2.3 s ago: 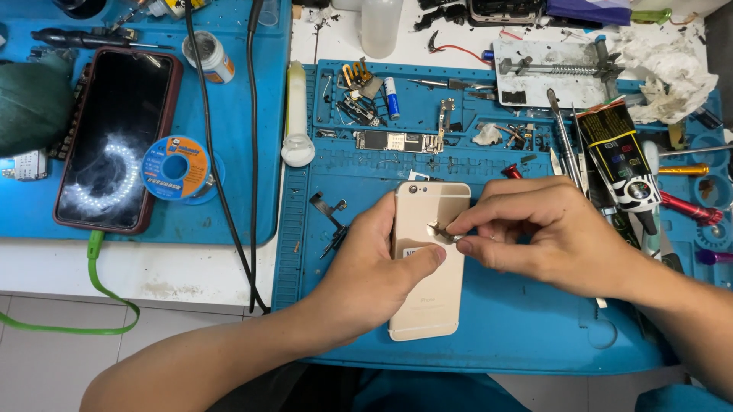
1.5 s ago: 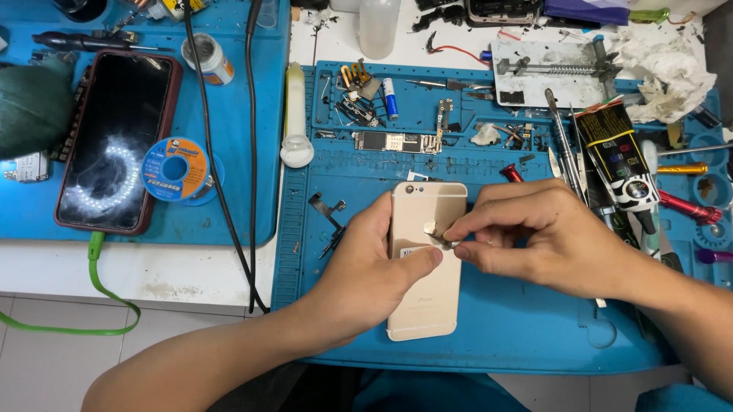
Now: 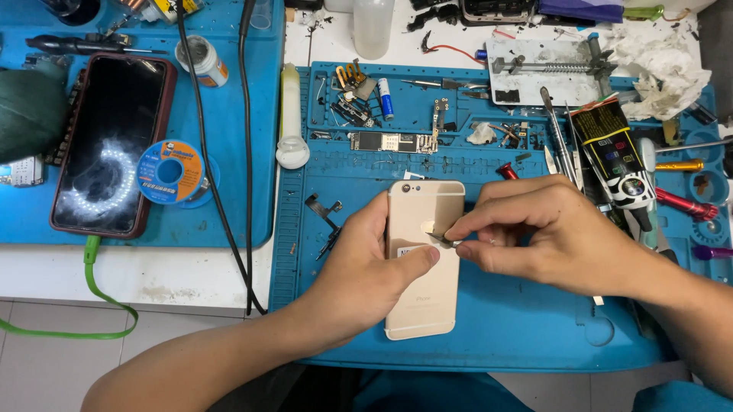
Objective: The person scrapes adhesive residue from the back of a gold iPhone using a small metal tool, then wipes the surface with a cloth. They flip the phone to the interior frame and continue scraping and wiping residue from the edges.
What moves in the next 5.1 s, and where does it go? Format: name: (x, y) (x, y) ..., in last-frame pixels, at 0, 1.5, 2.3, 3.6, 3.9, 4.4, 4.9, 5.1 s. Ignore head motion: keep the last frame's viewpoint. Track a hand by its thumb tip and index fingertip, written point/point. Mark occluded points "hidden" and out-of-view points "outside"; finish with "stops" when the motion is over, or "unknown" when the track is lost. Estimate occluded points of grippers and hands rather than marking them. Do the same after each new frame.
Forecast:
gold iPhone back housing: (424, 260) (420, 257) (421, 259) (423, 260) (424, 260) (420, 255) (406, 257) (407, 254)
silver craft knife: (454, 244) (458, 237) (459, 233) (456, 243) (455, 243) (488, 186) (479, 163) (472, 182)
left hand: (439, 247)/(437, 198) (435, 244)/(429, 195) (437, 246)/(434, 197) (437, 249)/(436, 199) (438, 247)/(437, 200) (441, 235)/(436, 199) (399, 197)/(426, 197) (393, 196)/(426, 193)
right hand: (463, 255)/(448, 239) (465, 250)/(451, 234) (466, 245)/(451, 227) (464, 253)/(450, 239) (464, 253)/(450, 239) (497, 188)/(489, 178) (487, 169)/(481, 160) (475, 190)/(467, 169)

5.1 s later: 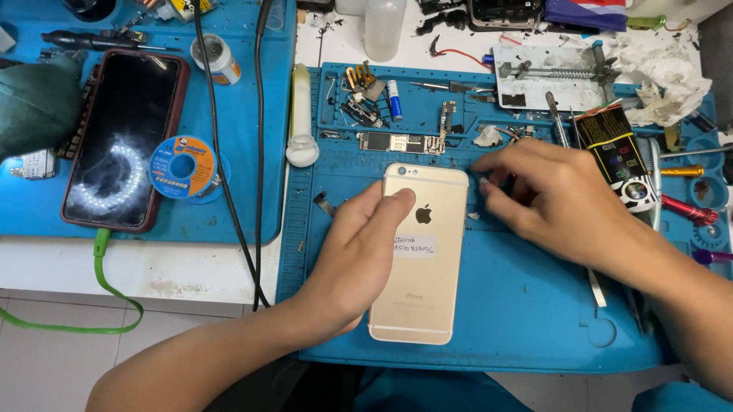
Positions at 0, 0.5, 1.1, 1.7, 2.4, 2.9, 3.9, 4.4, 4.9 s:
small white tissue wad: (488, 136) (488, 136) (488, 136) (482, 141) (484, 142) (481, 142) (506, 136) (512, 121) (522, 112)
silver craft knife: (483, 182) (485, 188) (514, 227) stops
left hand: (405, 194)/(436, 192) (439, 232)/(443, 196) (418, 200)/(428, 174) (431, 241)/(442, 193) (426, 239)/(439, 190) (427, 241)/(446, 194) (431, 236)/(442, 190) (431, 237)/(444, 192) (431, 240)/(448, 194)
right hand: (484, 191)/(476, 170) (487, 194)/(486, 177) (515, 135)/(501, 110) (494, 146)/(491, 142) (499, 142)/(490, 129) (494, 135)/(492, 130) (525, 132)/(505, 130) (524, 124)/(512, 101) (521, 118)/(522, 112)

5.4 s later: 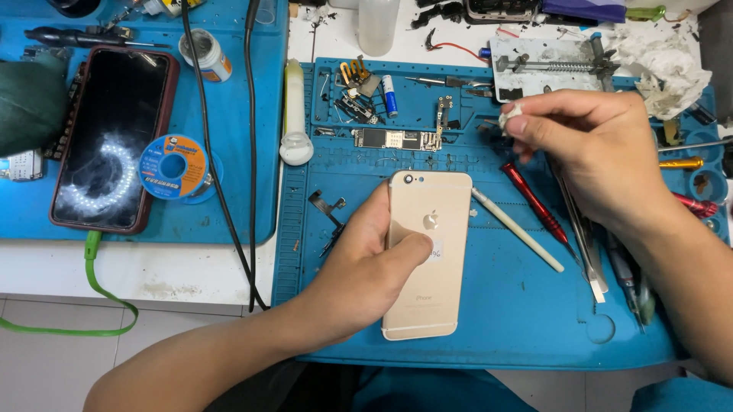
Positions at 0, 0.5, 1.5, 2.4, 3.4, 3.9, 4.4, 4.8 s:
gold iPhone back housing: (425, 254) (438, 253) (450, 260) (451, 261) stops
small white tissue wad: (508, 119) (451, 220) (452, 234) (454, 225) (448, 230) (459, 216) (456, 215) (451, 225)
left hand: (427, 237)/(443, 190) (447, 235)/(461, 193) (454, 249)/(469, 213) (456, 247)/(467, 199) (457, 247)/(468, 209) stops
right hand: (510, 124)/(509, 114) (467, 230)/(461, 209) (458, 238)/(457, 206) (460, 230)/(451, 196) (456, 234)/(449, 198) (464, 218)/(449, 193) (464, 221)/(447, 192) (460, 229)/(447, 192)

